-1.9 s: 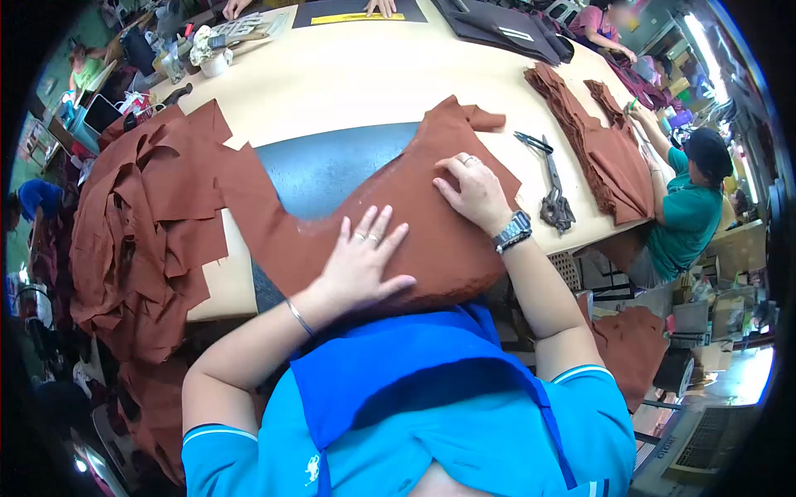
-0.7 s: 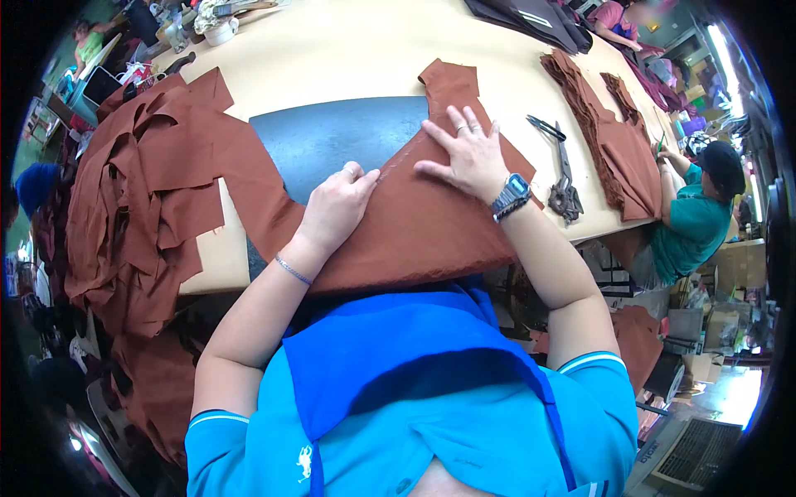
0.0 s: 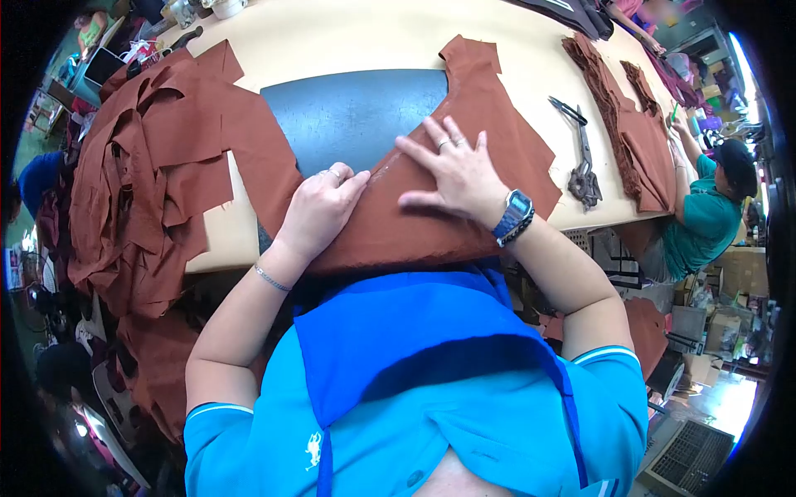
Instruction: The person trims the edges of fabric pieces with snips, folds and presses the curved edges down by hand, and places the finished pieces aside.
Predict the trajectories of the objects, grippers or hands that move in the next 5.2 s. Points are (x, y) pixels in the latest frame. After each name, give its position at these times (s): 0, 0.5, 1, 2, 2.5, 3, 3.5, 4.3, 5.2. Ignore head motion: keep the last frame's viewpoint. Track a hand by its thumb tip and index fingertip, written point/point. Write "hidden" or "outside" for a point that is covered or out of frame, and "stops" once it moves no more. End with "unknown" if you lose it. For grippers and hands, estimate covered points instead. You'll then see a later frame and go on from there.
rust-brown fabric piece: (398, 224) (385, 232) (383, 244) (351, 228) (349, 216) (191, 296) (154, 385) (152, 375) (152, 375)
rust-brown fabric piece: hidden hidden hidden hidden hidden hidden hidden (178, 102) (253, 89)
left hand: (359, 187)/(365, 175) (342, 195)/(342, 190) (329, 200)/(338, 193) (296, 197)/(305, 192) (282, 247)/(248, 232) (86, 340)/(89, 323) unknown
right hand: (401, 204)/(405, 140) (379, 214)/(374, 170) (368, 229)/(361, 180) (348, 238)/(334, 192) (360, 235)/(356, 170) (379, 124)/(373, 95) (378, 128)/(375, 104) (381, 123)/(378, 103) (420, 136)/(420, 111)

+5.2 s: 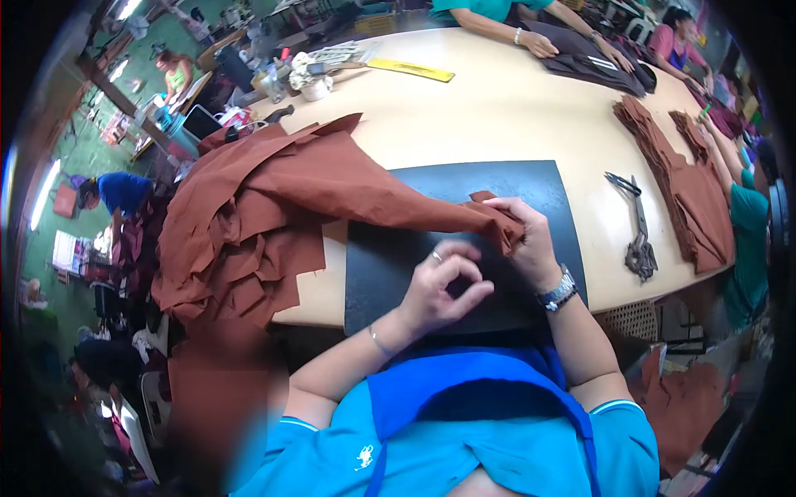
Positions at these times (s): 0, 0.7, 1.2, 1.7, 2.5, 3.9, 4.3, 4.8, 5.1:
rust-brown fabric piece: (348, 184) (434, 256) (454, 188) (471, 207) (474, 156) (486, 172) (464, 163) (473, 163) (471, 161)
small black thread snips: (623, 184) (623, 184) (623, 184) (623, 184) (623, 184) (513, 201) (458, 242) (453, 235) (453, 236)
left hand: (485, 289)/(476, 278) (441, 327)/(456, 300) (349, 246)/(385, 238) (358, 265)/(393, 267) (314, 205)/(310, 179) (410, 226)/(416, 213) (408, 220)/(398, 202) stops
right hand: (486, 229)/(485, 207) (491, 218)/(441, 250) (570, 161)/(561, 154) (621, 169)/(611, 157) (624, 41)/(599, 25) (508, 208)/(521, 196) (457, 225)/(440, 239) (451, 214)/(433, 231) (449, 216)/(432, 234)

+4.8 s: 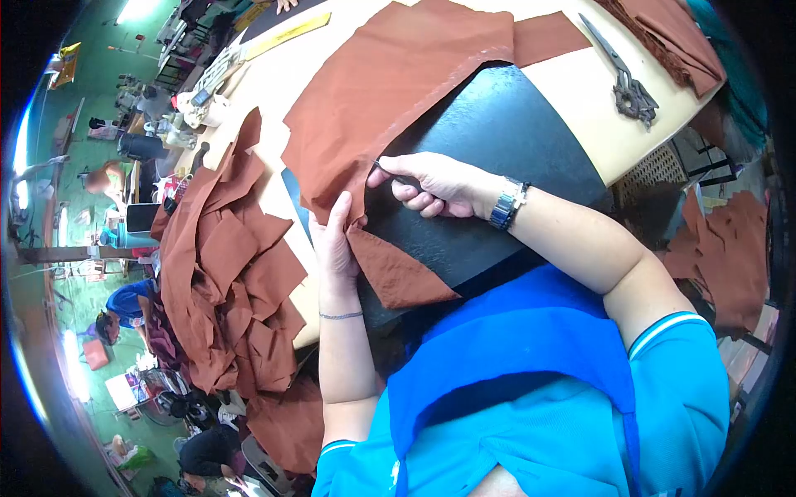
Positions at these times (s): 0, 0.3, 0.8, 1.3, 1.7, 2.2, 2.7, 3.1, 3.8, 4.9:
rust-brown fabric piece: (379, 87) (376, 87) (376, 88) (370, 94) (356, 132) (346, 125) (340, 127) (341, 126) (338, 132) (254, 259)
small black thread snips: (400, 178) (398, 179) (395, 181) (404, 187) (512, 104) (467, 143) (461, 138) (457, 136) (459, 140) (551, 21)
left hand: (344, 192)/(329, 177) (344, 192)/(330, 177) (344, 192)/(329, 178) (350, 206)/(333, 186) (329, 227)/(308, 204) (409, 138)/(407, 136) (409, 141)/(406, 138) (409, 141)/(407, 137) (408, 142)/(407, 138) outside
right hand: (382, 157)/(376, 186) (382, 160)/(378, 190) (382, 164)/(379, 191) (395, 170)/(394, 195) (510, 83)/(494, 103) (472, 116)/(452, 139) (466, 111)/(449, 133) (462, 114)/(444, 137) (459, 117)/(446, 139) (542, 23)/(554, 11)

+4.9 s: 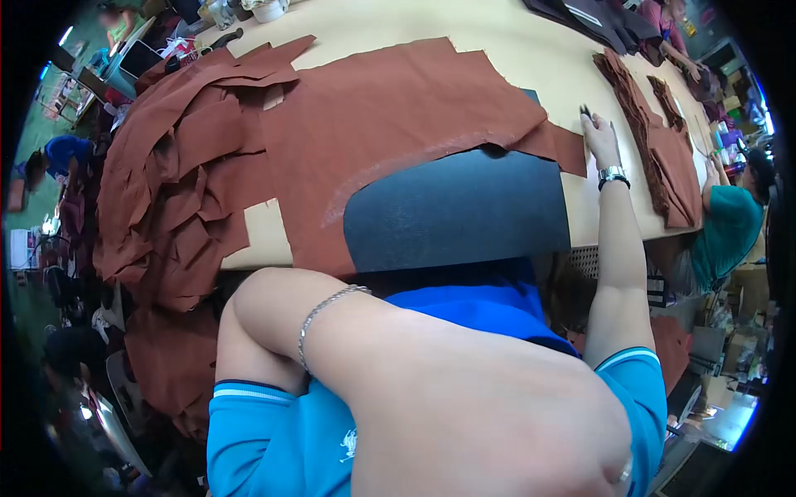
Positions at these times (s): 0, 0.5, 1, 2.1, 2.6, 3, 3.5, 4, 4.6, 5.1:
rust-brown fabric piece: (379, 112) (396, 78) (400, 118) (449, 186) (445, 182) (425, 181) (421, 180) (416, 179) (481, 201) (460, 208)
left hand: outside (417, 114)/(393, 72) (392, 184)/(360, 128) (478, 139)/(481, 133) (455, 132)/(466, 137) (443, 121)/(453, 123) (441, 117)/(450, 118) (397, 110)/(399, 93) (464, 235)/(455, 175) (421, 158)/(425, 149)
right hand: (581, 113)/(593, 110) (497, 165)/(505, 141) (531, 163)/(528, 142) (511, 148)/(506, 143) (511, 164)/(505, 153) (499, 165)/(492, 147) (487, 149)/(467, 123) (516, 189)/(524, 179) (491, 136)/(486, 118) (476, 144)/(464, 126)

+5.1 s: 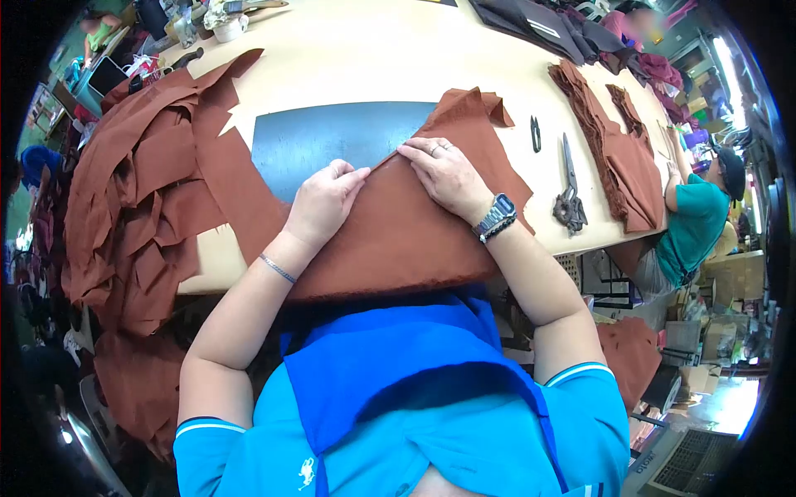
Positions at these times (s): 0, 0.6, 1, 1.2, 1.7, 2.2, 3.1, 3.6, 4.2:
rust-brown fabric piece: (398, 230) (394, 233) (372, 243) (369, 246) (346, 257) (340, 250) (328, 251) (340, 243) (174, 313)
left hand: (361, 181)/(366, 172) (359, 183)/(363, 175) (325, 210)/(331, 200) (324, 210)/(330, 202) (301, 214)/(305, 207) (290, 223)/(298, 218) (268, 219)/(274, 215) (264, 254)/(228, 227) (71, 338)/(76, 316)
right hand: (417, 164)/(406, 147) (405, 171)/(419, 132) (368, 224)/(365, 173) (361, 245)/(362, 180) (338, 240)/(336, 196) (324, 264)/(321, 207) (316, 271)/(301, 213) (360, 248)/(344, 189) (359, 159)/(358, 126)

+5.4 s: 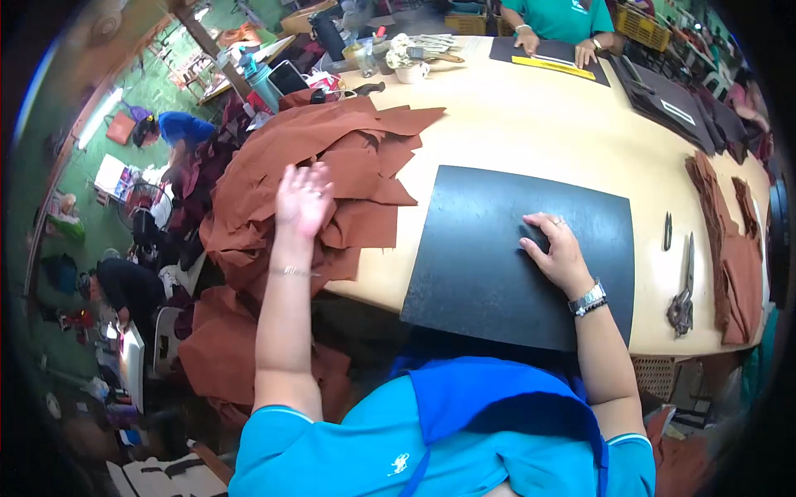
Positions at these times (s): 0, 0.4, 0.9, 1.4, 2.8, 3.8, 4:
rust-brown fabric piece: (305, 134) (316, 123) (439, 110) (368, 20) (504, 206) (524, 226) (510, 221)
small black thread snips: (668, 230) (668, 230) (668, 230) (668, 230) (668, 230) (622, 205) (577, 220)
left hand: (287, 165)/(306, 159) (315, 112)/(322, 115) outside outside (398, 254)/(394, 235) (459, 257)/(471, 244) (463, 258)/(473, 241)
right hand: (525, 243)/(527, 221) (527, 242)/(530, 223) (576, 200)/(581, 186) (573, 200)/(573, 190) (609, 239)/(624, 217) (620, 213)/(620, 205) (574, 223)/(587, 211)

